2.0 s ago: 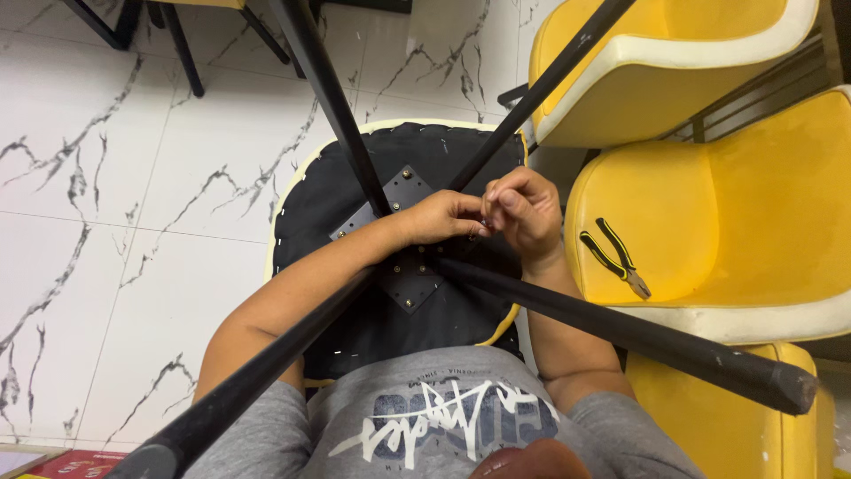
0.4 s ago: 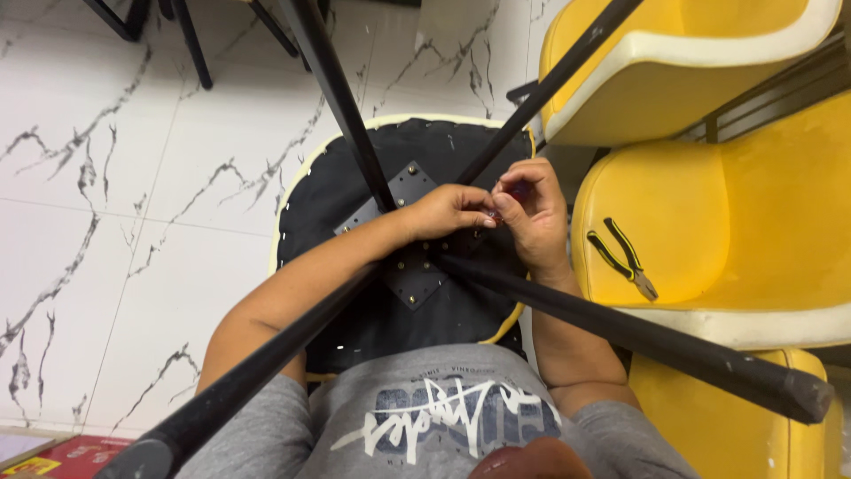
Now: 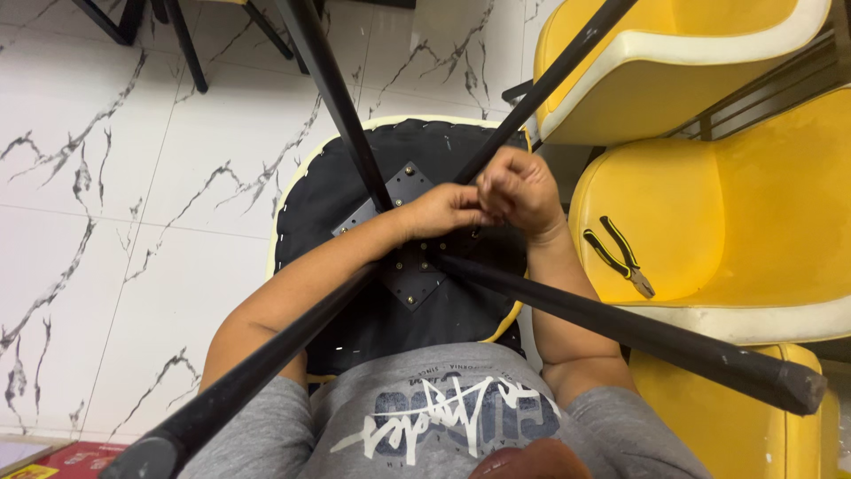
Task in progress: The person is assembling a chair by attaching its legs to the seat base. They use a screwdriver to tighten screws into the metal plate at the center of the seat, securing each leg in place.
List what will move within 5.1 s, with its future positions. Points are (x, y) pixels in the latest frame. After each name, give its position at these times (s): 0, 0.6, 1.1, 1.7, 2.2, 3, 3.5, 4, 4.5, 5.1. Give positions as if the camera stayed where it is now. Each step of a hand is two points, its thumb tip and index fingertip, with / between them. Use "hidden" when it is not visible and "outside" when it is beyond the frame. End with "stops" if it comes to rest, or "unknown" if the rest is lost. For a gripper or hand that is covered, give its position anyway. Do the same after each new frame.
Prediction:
left hand: (488, 221)/(498, 216) (488, 227)/(497, 219) (487, 229)/(498, 217) (489, 232)/(497, 219) (493, 227)/(496, 214) (490, 226)/(498, 218) (489, 227)/(494, 214) (488, 228)/(502, 196) (486, 225)/(488, 218) (486, 217)/(496, 201)
right hand: (502, 172)/(499, 187) (502, 186)/(495, 197) (485, 194)/(482, 206) (498, 187)/(492, 188) (496, 184)/(499, 174) (502, 171)/(487, 171) (497, 178)/(495, 170) (486, 195)/(483, 191) (485, 212)/(481, 194) (492, 189)/(497, 166)

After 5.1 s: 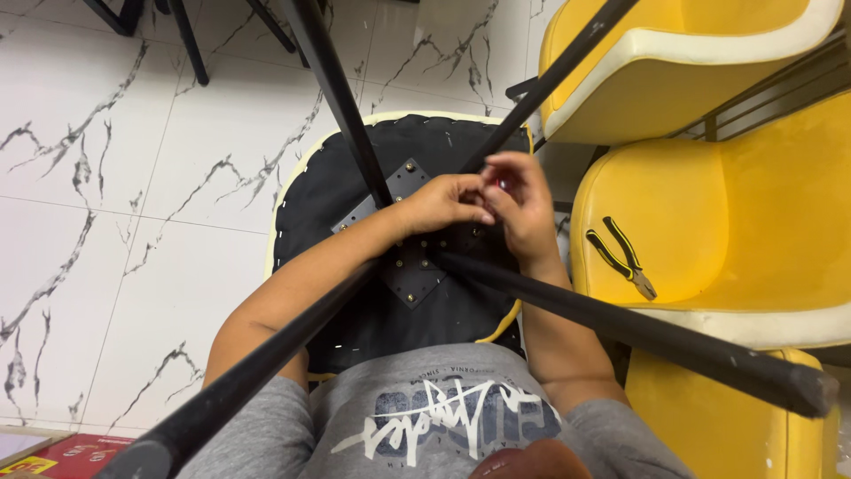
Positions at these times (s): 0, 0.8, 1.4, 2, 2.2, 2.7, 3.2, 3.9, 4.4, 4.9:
red-handled screwdriver: (492, 192) (506, 214) (489, 208) (495, 208) (503, 211) (513, 211) (554, 221) (533, 244) (525, 231) (524, 236)
left hand: (486, 217)/(496, 201) (496, 229)/(503, 222) (493, 234)/(492, 223) (494, 231)/(493, 214) (491, 224)/(501, 216) (487, 229)/(506, 211) (461, 229)/(507, 214) (468, 219)/(486, 219) (449, 190)/(465, 187) (452, 190)/(468, 187)
right hand: (493, 190)/(499, 166) (514, 185)/(522, 179) (489, 182)/(485, 184) (503, 187)/(493, 179) (520, 177)/(501, 186) (517, 175)/(516, 172) (568, 194)/(569, 195) (491, 242)/(490, 225) (490, 224)/(491, 214) (487, 232)/(485, 222)

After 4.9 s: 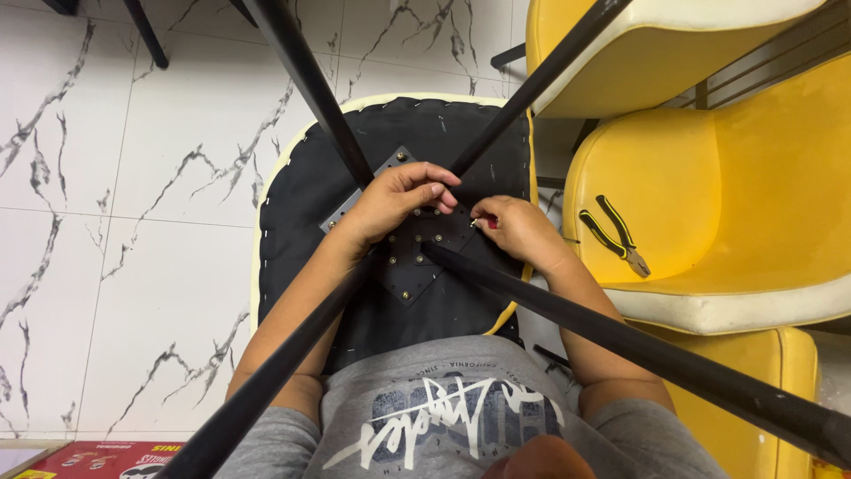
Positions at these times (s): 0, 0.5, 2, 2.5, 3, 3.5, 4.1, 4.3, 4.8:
red-handled screwdriver: (516, 229) (512, 229) (506, 223) (515, 237) (504, 297) (439, 299) (426, 316) (423, 318) (423, 293)
yellow chair with black underside and four black legs: (404, 226) (404, 226) (404, 221) (403, 228) (391, 230) (410, 235) (403, 241) (398, 248) (394, 266)
left hand: (439, 186)/(455, 182) (439, 188)/(455, 184) (364, 223)/(382, 224) (368, 246)/(387, 248) (355, 237)/(369, 231) (361, 267)/(374, 256) (374, 293)/(386, 286) (378, 297)/(388, 290) (411, 310)/(417, 301)
right hand: (478, 226)/(476, 215) (472, 227)/(471, 220) (476, 223)/(475, 209) (473, 232)/(481, 228) (466, 301)/(472, 292) (438, 296)/(436, 296) (421, 312)/(421, 313) (413, 314)/(416, 315) (385, 304)/(398, 310)

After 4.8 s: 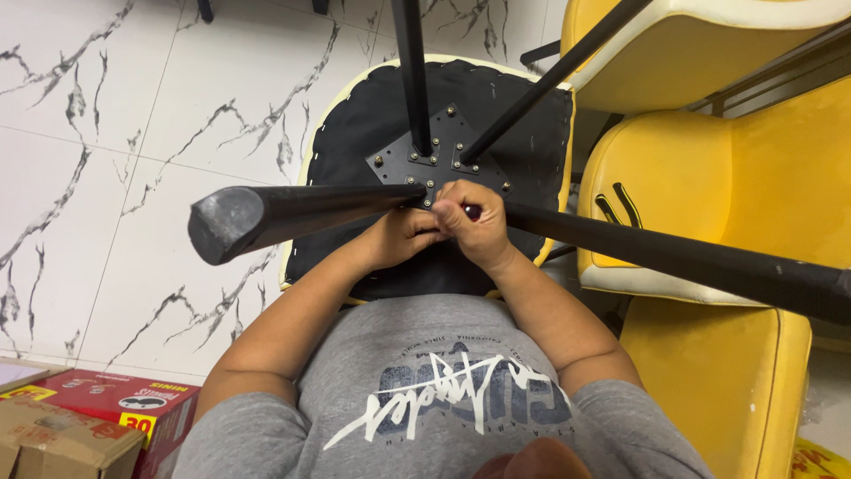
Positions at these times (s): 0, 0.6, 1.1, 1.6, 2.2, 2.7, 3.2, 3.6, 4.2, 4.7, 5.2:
left hand: (444, 241)/(450, 234) (444, 245)/(444, 240) (452, 244)/(453, 233) (456, 241)/(457, 229) (453, 239)/(457, 222) (446, 238)/(444, 233) (443, 236)/(443, 236) (455, 245)/(455, 230) (452, 249)/(456, 225) (457, 245)/(451, 226) (458, 241)/(457, 217)
right hand: (436, 208)/(443, 221) (437, 227)/(440, 239) (446, 229)/(447, 232) (443, 223)/(442, 220) (441, 222)/(440, 213) (425, 232)/(422, 221) (430, 217)/(424, 212) (450, 211)/(441, 222) (442, 208)/(436, 218) (450, 208)/(444, 201) (443, 215)/(439, 201)

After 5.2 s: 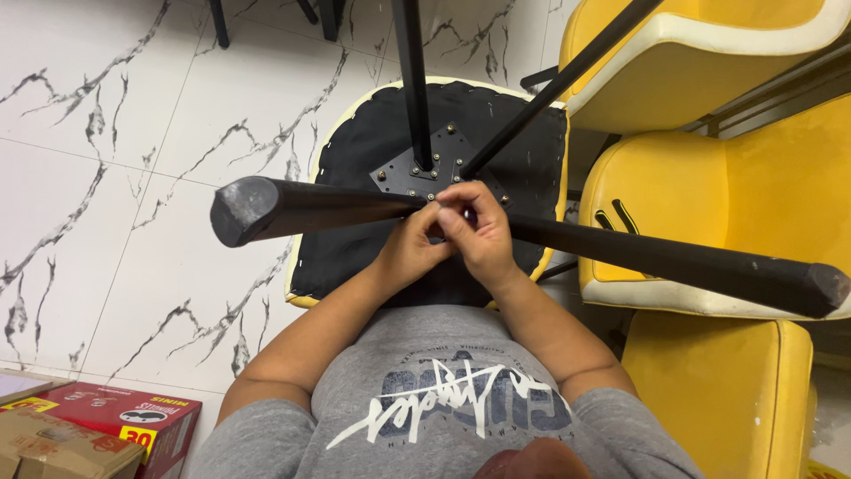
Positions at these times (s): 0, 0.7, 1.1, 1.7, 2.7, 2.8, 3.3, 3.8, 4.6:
red-handled screwdriver: (463, 218) (451, 221) (444, 211) (459, 212) (452, 232) (453, 231) (460, 229) (444, 241) (451, 233)
left hand: (459, 242)/(458, 220) (456, 249)/(453, 234) (451, 236)/(445, 219) (453, 240)/(447, 227) (452, 253)/(456, 251) (453, 250)/(457, 248) (452, 247)/(463, 242) (454, 263)/(454, 251) (443, 251)/(448, 247)
right hand: (446, 214)/(442, 201) (439, 204)/(430, 200) (437, 214)/(436, 194) (452, 211)/(449, 194) (441, 221)/(432, 211) (440, 221)/(433, 206) (456, 212)/(450, 205) (437, 226)/(425, 221) (446, 213)/(430, 200)

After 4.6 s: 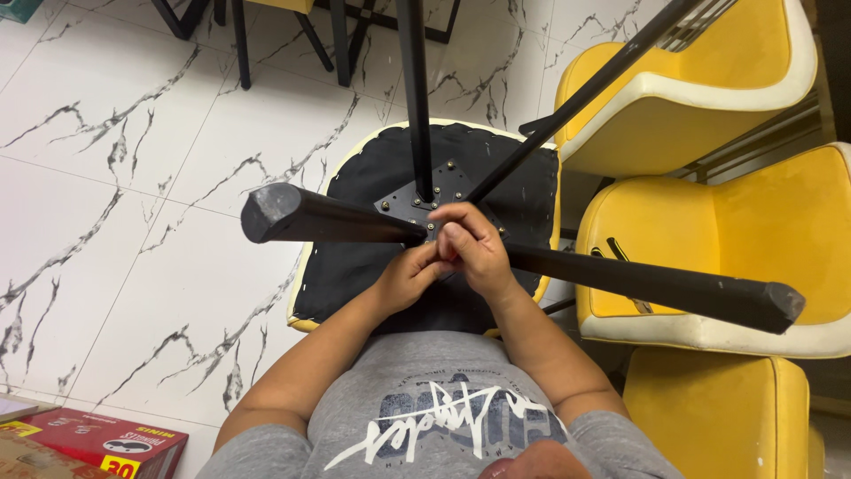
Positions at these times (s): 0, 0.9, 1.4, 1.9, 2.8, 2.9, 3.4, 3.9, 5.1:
red-handled screwdriver: (453, 249) (455, 242) (459, 228) (454, 252) (451, 254) (451, 258) (452, 257) (455, 244) (468, 258)
left hand: (447, 267)/(451, 263) (450, 267)/(452, 239) (449, 259)/(444, 249) (450, 266)/(455, 269) (449, 274)/(455, 248) (451, 281)/(455, 274) (454, 287)/(460, 266) (451, 260)/(452, 247) (422, 270)/(443, 253)
right hand: (449, 229)/(434, 216) (439, 246)/(437, 233) (451, 238)/(447, 217) (453, 228)/(438, 230) (439, 250)/(435, 241) (436, 248)/(427, 243) (444, 243)/(437, 240) (454, 224)/(451, 211) (476, 213)/(473, 208)

